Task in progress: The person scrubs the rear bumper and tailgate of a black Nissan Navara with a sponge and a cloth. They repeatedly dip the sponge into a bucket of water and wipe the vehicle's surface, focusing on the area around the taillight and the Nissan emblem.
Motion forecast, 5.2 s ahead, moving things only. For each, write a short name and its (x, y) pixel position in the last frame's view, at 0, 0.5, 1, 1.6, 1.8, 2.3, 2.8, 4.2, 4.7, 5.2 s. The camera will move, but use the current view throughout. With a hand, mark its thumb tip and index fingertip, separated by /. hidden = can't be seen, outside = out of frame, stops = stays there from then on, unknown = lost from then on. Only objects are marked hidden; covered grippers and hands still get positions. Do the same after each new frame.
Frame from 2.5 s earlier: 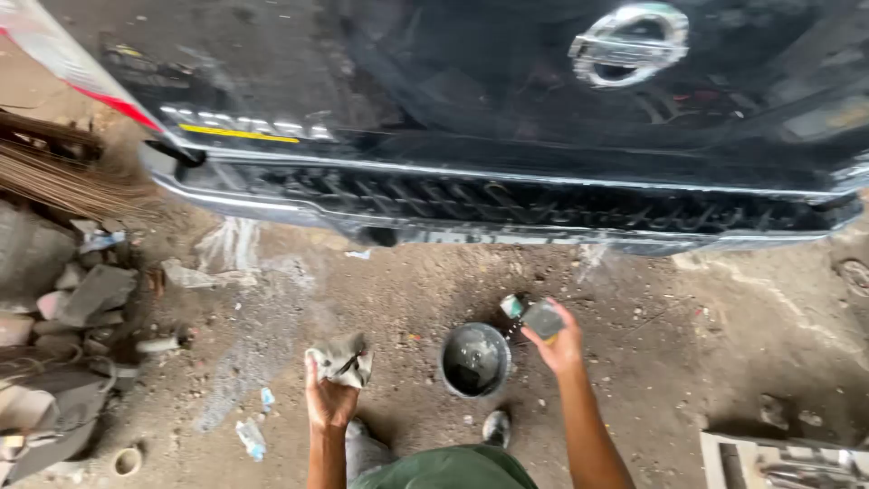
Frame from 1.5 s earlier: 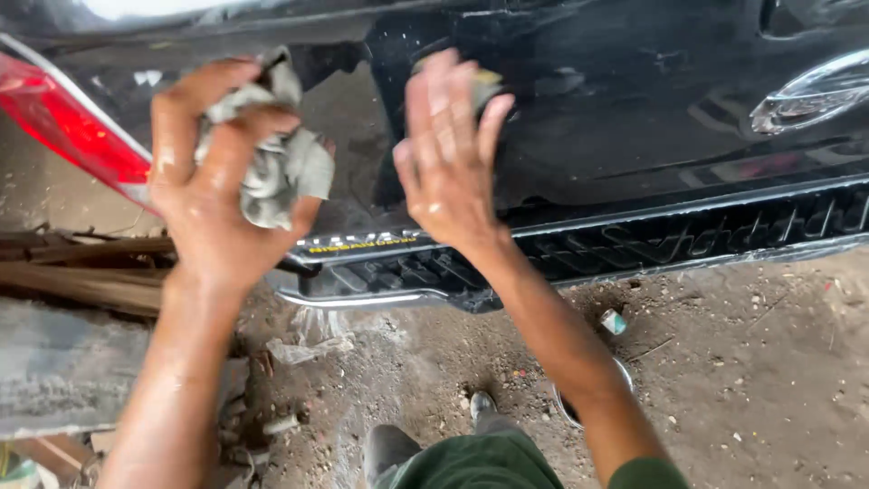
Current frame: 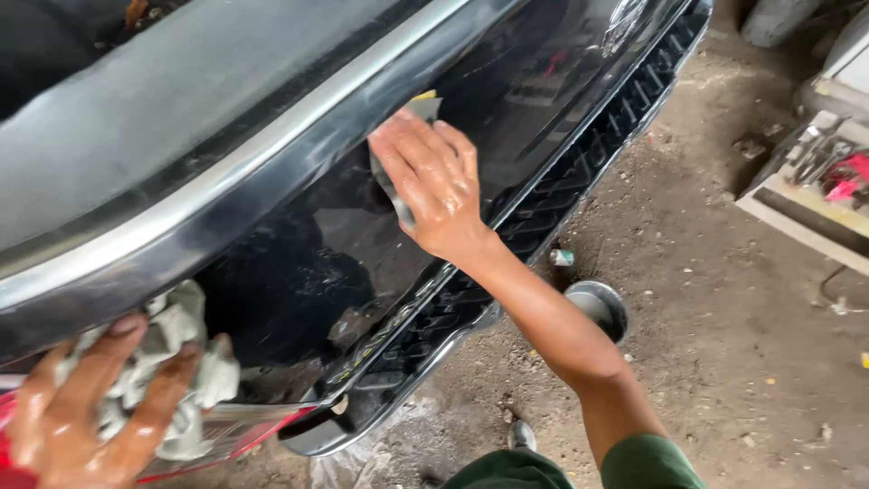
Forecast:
crumpled gray cloth: (160, 369) (114, 375) (41, 383) (29, 334) (19, 340) outside (39, 338) hidden hidden hidden
gray sanding sponge with yellow edge: (405, 147) (451, 124) (479, 54) (341, 172) (438, 78) (416, 87) (298, 223) (483, 54) (444, 59) (388, 139)
right hand: (425, 143)/(406, 101) (399, 196)/(403, 135) (394, 115)/(433, 54) (330, 193)/(345, 130) (405, 111)/(414, 60) (409, 115)/(399, 80) (290, 225)/(269, 196) (486, 19)/(482, 21) (447, 23)/(442, 28) (387, 105)/(383, 93)

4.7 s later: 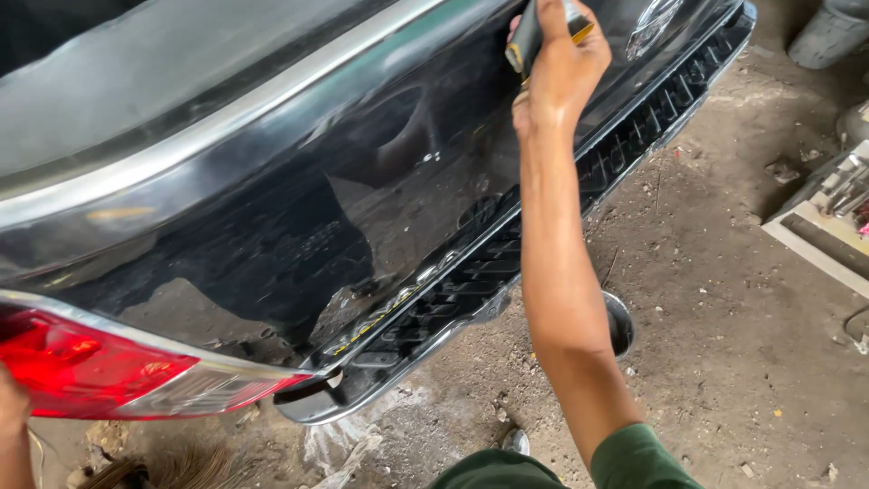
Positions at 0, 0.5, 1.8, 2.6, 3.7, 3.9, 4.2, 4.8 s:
crumpled gray cloth: hidden hidden outside (14, 293) (80, 292) (59, 304) (215, 317) (448, 311)
gray sanding sponge with yellow edge: (538, 35) (475, 108) (580, 33) (476, 95) (479, 99) (401, 160) (407, 241) (485, 278)
right hand: outside/(543, 2) (483, 71)/(478, 59) outside (462, 60)/(477, 55) (477, 57)/(492, 62) (380, 148)/(397, 133) (390, 237)/(385, 216) (466, 273)/(451, 256)

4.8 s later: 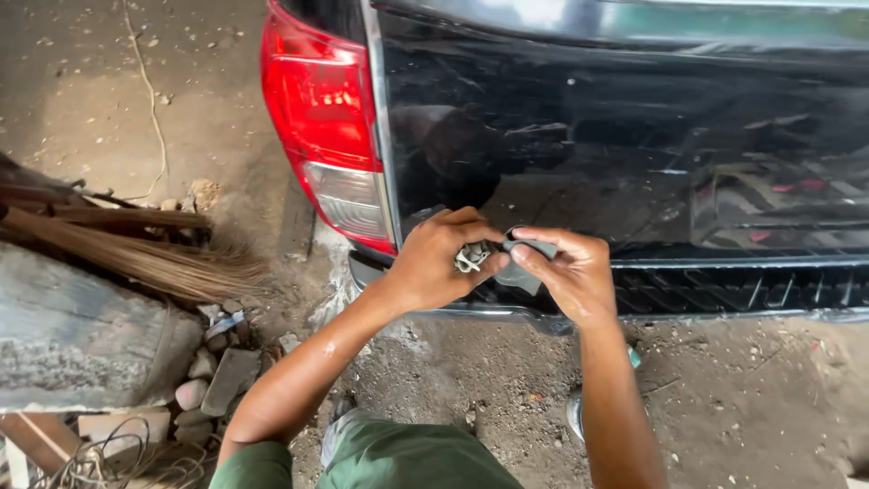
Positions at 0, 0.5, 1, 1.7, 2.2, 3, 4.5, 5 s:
crumpled gray cloth: (471, 257) (435, 225) (351, 88) (329, 83) (325, 95) (333, 86) (724, 61) (441, 37)
gray sanding sponge with yellow edge: (524, 265) (471, 248) (536, 69) (550, 69) (509, 84) (419, 74) outside (572, 396)
left hand: (502, 260)/(498, 240) (444, 235)/(446, 225) (382, 95)/(376, 79) (352, 86)/(341, 60) (349, 102)/(337, 71) (338, 101)/(327, 64) (764, 101)/(770, 90) (443, 81)/(445, 84)
right hand: (516, 253)/(517, 231) (460, 237)/(465, 228) (544, 46)/(552, 43) (612, 40)/(619, 39) (523, 45)/(535, 41) (425, 29)/(439, 23) (536, 480)/(543, 480) (565, 388)/(574, 393)

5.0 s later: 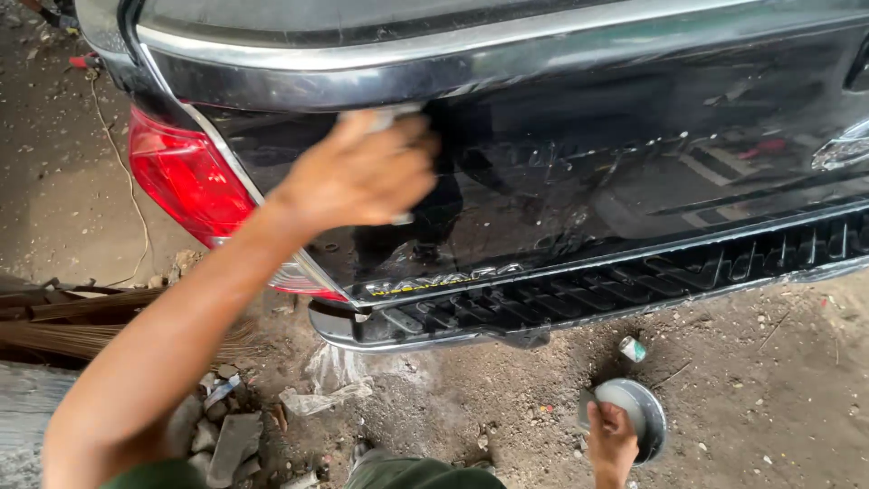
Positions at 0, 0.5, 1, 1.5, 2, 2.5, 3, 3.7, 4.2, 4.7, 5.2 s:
crumpled gray cloth: (390, 122) (159, 224) (129, 204) (141, 221) (136, 217) (135, 213) (139, 214) (138, 223) (140, 220) (133, 214) (134, 201)
gray sanding sponge with yellow edge: (602, 410) (578, 387) (444, 321) (370, 248) (353, 207) (357, 215) (364, 246) (378, 261) (380, 278) (368, 279) (378, 183)
left hand: (403, 163)/(405, 166) (181, 202)/(158, 187) (183, 194)/(132, 193) (181, 201)/(137, 194) (173, 205)/(132, 196) (171, 202)/(133, 192) (171, 200)/(133, 191) (169, 209)/(128, 200) (172, 205)/(129, 195) (167, 203)/(128, 192) (166, 193)/(133, 183)
right hand: (593, 404)/(603, 407) (588, 382)/(592, 375) (444, 335)/(460, 330) (358, 273)/(328, 239) (378, 234)/(306, 184) (385, 246)/(313, 186) (374, 261)/(322, 229) (370, 274)/(356, 240) (372, 290)/(354, 261) (368, 284)/(341, 252) (382, 223)/(367, 139)

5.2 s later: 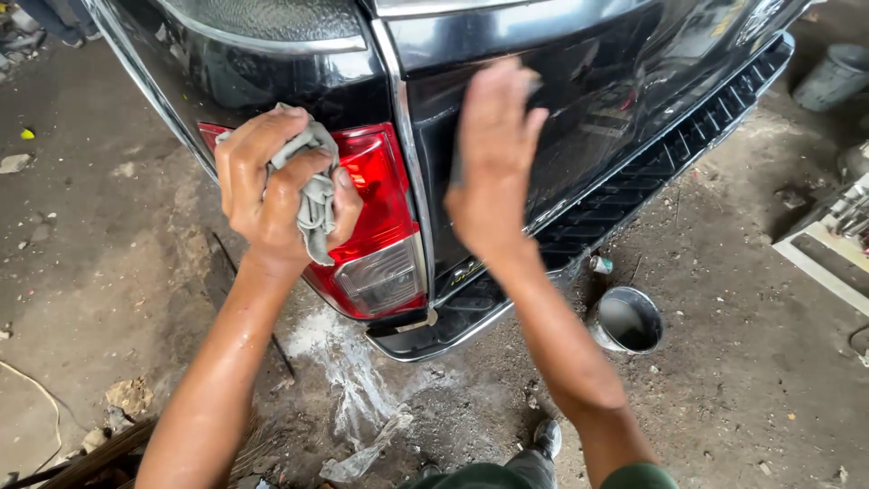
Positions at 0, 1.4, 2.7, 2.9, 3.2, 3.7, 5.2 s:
crumpled gray cloth: (311, 179) (313, 180) (313, 190) (315, 192) (315, 193) (315, 199) (398, 385)
gray sanding sponge with yellow edge: (500, 115) (493, 142) (574, 111) (484, 186) (521, 136) (466, 158) (437, 375)
left hand: (339, 164)/(319, 155) (347, 168)/(322, 155) (345, 171)/(320, 156) (344, 171)/(323, 159) (346, 173)/(324, 159) (344, 175)/(323, 164) (403, 365)/(401, 353)
right hand: (489, 162)/(507, 68) (506, 184)/(517, 102) (580, 145)/(600, 52) (496, 206)/(500, 143) (517, 185)/(539, 95) (432, 211)/(442, 131) (444, 349)/(424, 327)

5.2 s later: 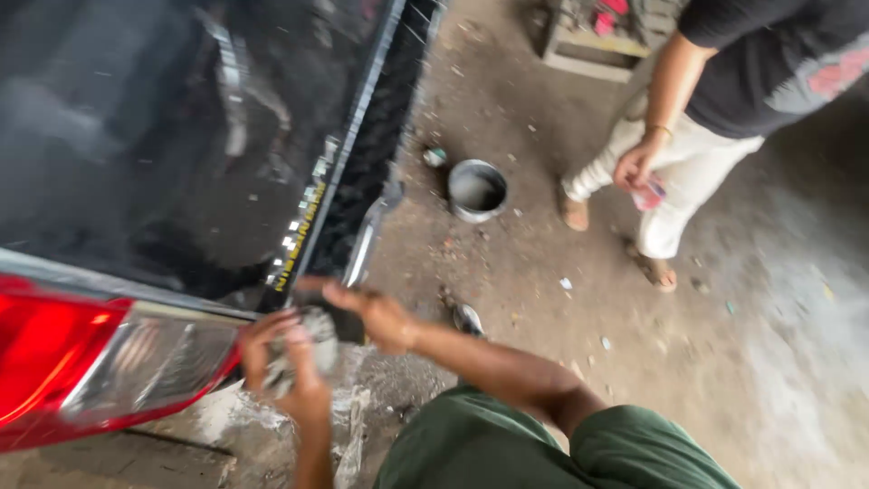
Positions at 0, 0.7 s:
crumpled gray cloth: (306, 346) (448, 377)
gray sanding sponge with yellow edge: (339, 315) (467, 368)
left hand: (297, 327)/(289, 320) (465, 370)/(464, 339)
right hand: (327, 289)/(301, 285) (541, 351)/(525, 339)

